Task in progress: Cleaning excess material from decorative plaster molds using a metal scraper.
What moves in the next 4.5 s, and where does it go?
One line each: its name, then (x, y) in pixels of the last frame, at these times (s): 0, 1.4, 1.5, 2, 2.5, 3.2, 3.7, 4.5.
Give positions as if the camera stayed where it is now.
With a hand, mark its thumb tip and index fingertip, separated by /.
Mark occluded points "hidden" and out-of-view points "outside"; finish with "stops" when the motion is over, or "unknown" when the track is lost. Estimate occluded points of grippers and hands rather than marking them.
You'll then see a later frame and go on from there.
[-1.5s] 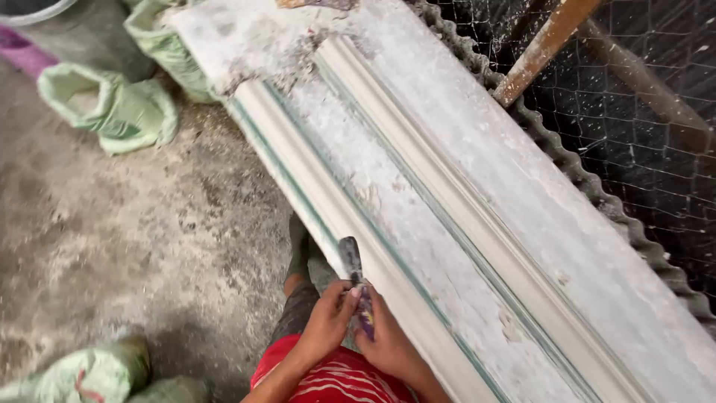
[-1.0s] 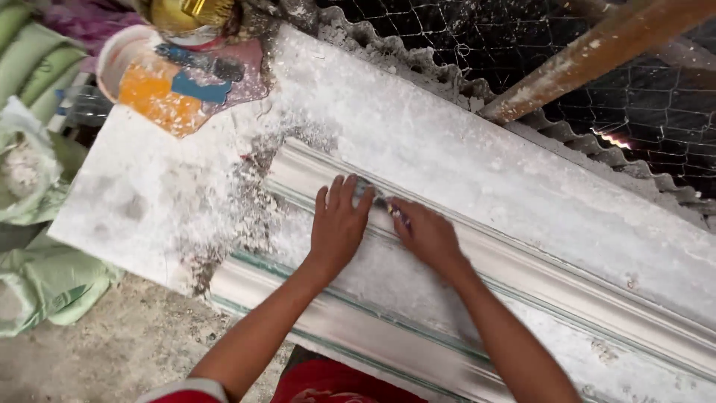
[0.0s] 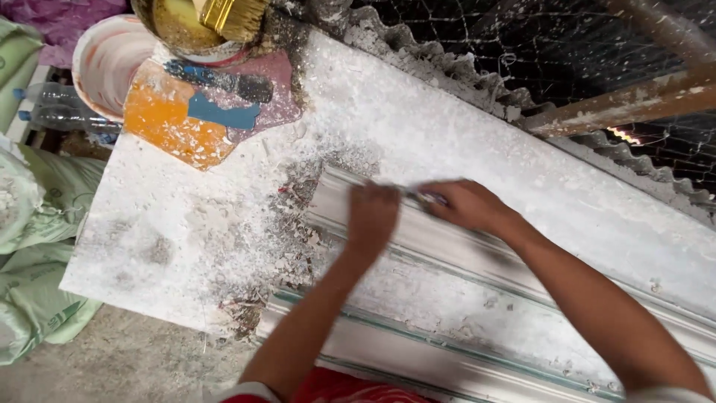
metal scraper with purple handle: (412, 194) (401, 186) (403, 186) (512, 230) (663, 295) (709, 317) outside outside
left hand: (385, 201)/(391, 196) (388, 193)/(418, 194) (394, 185)/(417, 198) (520, 249)/(510, 237) (670, 310)/(657, 297) (708, 327)/(704, 318) outside outside
right hand: (424, 203)/(414, 191) (581, 342)/(622, 358) (577, 340)/(618, 356) (586, 338)/(624, 356) (576, 347)/(603, 350) outside outside outside

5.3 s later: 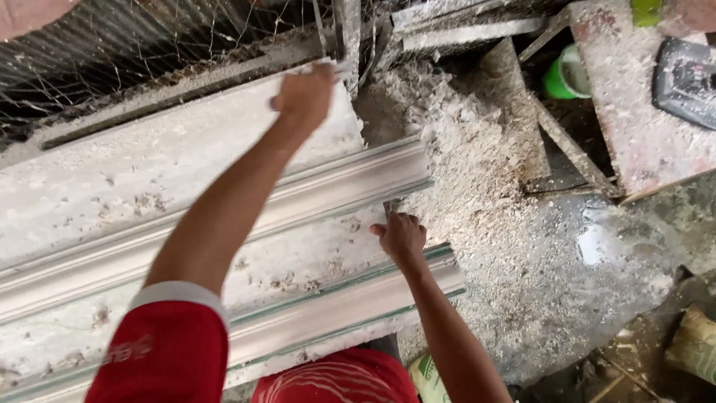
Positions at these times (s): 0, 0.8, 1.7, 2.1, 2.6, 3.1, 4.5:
metal scraper with purple handle: (315, 84) (106, 372) outside outside outside outside outside
left hand: (322, 63)/(324, 95) (119, 375)/(110, 355) outside outside outside outside outside
right hand: (371, 227)/(390, 223) (388, 217)/(416, 207) outside outside outside outside outside

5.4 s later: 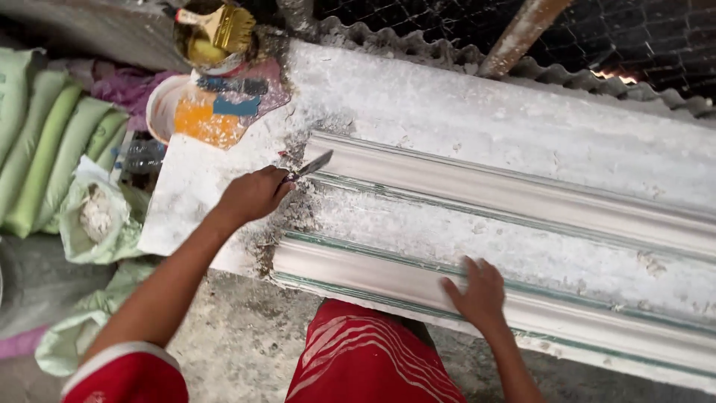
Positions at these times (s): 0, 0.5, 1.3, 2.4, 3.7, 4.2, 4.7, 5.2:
metal scraper with purple handle: (293, 176) (299, 160) (323, 164) (364, 172) (444, 200) (477, 207) (496, 205) (661, 246)
left hand: (288, 186)/(285, 178) (296, 161)/(302, 161) (315, 164)/(324, 163) (356, 173)/(364, 174) (442, 205)/(461, 207) (451, 202)/(478, 214) (494, 210)/(495, 204) (651, 248)/(665, 245)
right hand: (441, 281)/(466, 260) (452, 298)/(498, 280) (451, 295)/(504, 284) (451, 294)/(505, 284) (450, 293)/(503, 287) (576, 288)/(612, 279) (671, 286)/(702, 289) (670, 288)/(703, 291)

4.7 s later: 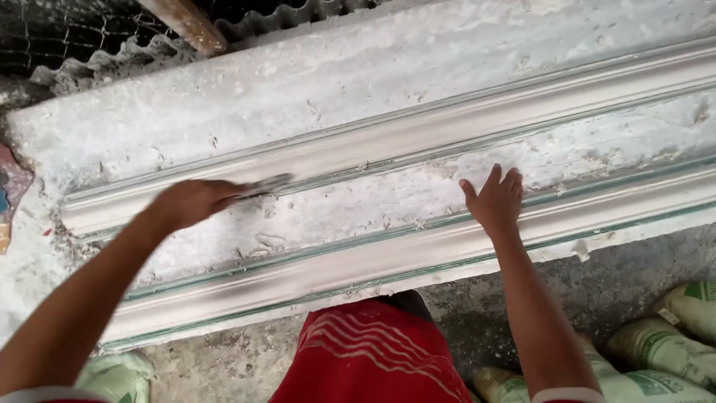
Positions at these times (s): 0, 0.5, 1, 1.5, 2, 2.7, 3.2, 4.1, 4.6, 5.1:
metal scraper with purple handle: (242, 191) (425, 151) (353, 174) (550, 117) (485, 132) (530, 122) outside outside (687, 86) outside
left hand: (234, 200)/(247, 189) (416, 158)/(431, 148) (319, 184)/(353, 178) (548, 123)/(563, 118) (476, 139)/(484, 125) (527, 125)/(527, 117) outside outside (681, 96)/(687, 83) outside
right hand: (463, 180)/(499, 167) (462, 182)/(498, 169) (458, 182)/(491, 168) (582, 162)/(577, 161) (629, 133)/(658, 118) (625, 138)/(656, 121) (714, 128)/(695, 124) outside outside outside

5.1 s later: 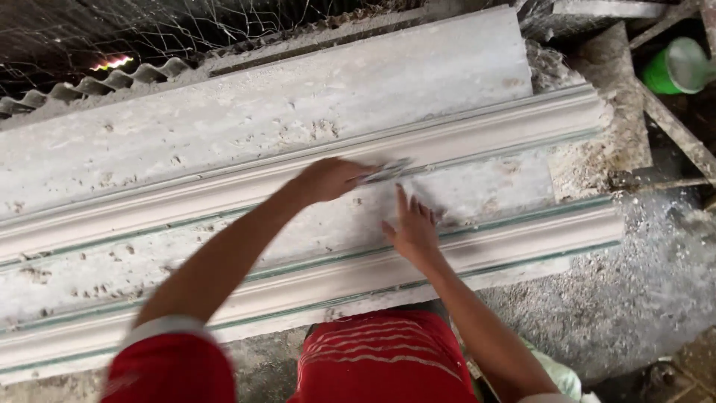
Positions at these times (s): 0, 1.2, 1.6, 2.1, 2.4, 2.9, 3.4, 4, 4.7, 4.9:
metal scraper with purple handle: (367, 176) (318, 201) (438, 163) (454, 154) (416, 165) (463, 153) (530, 141) (449, 161) (574, 134) (489, 161)
left hand: (365, 179)/(378, 171) (293, 211)/(324, 206) (420, 178)/(451, 168) (446, 162)/(456, 155) (409, 174)/(416, 163) (457, 164)/(461, 154) (527, 147)/(532, 139) (442, 171)/(445, 162) (568, 145)/(581, 135) (460, 173)/(492, 164)
right hand: (382, 222)/(400, 185) (516, 181)/(550, 168) (514, 181)/(549, 168) (513, 181)/(543, 169) (514, 180)/(544, 168) (512, 181)/(544, 167) (509, 184)/(543, 171) (509, 182)/(539, 169) stops

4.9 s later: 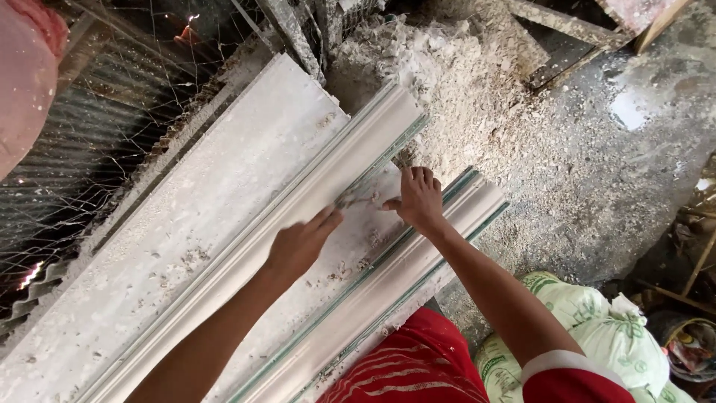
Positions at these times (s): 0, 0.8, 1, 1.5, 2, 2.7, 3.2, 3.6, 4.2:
metal scraper with purple handle: (333, 213) (359, 60) (299, 103) (272, 169) (239, 239) (248, 231) (255, 225) (265, 215) (263, 216)
left hand: (314, 239)/(337, 214) (362, 87)/(366, 76) (287, 123)/(305, 111) (269, 186)/(272, 165) (222, 265)/(240, 243) (227, 256)/(255, 230) (231, 256)/(261, 231) (243, 246)/(271, 221) (238, 251)/(272, 217)
right hand: (382, 206)/(404, 176) (384, 205)/(405, 177) (384, 203)/(406, 175) (380, 205)/(408, 165) (383, 205)/(390, 148) stops

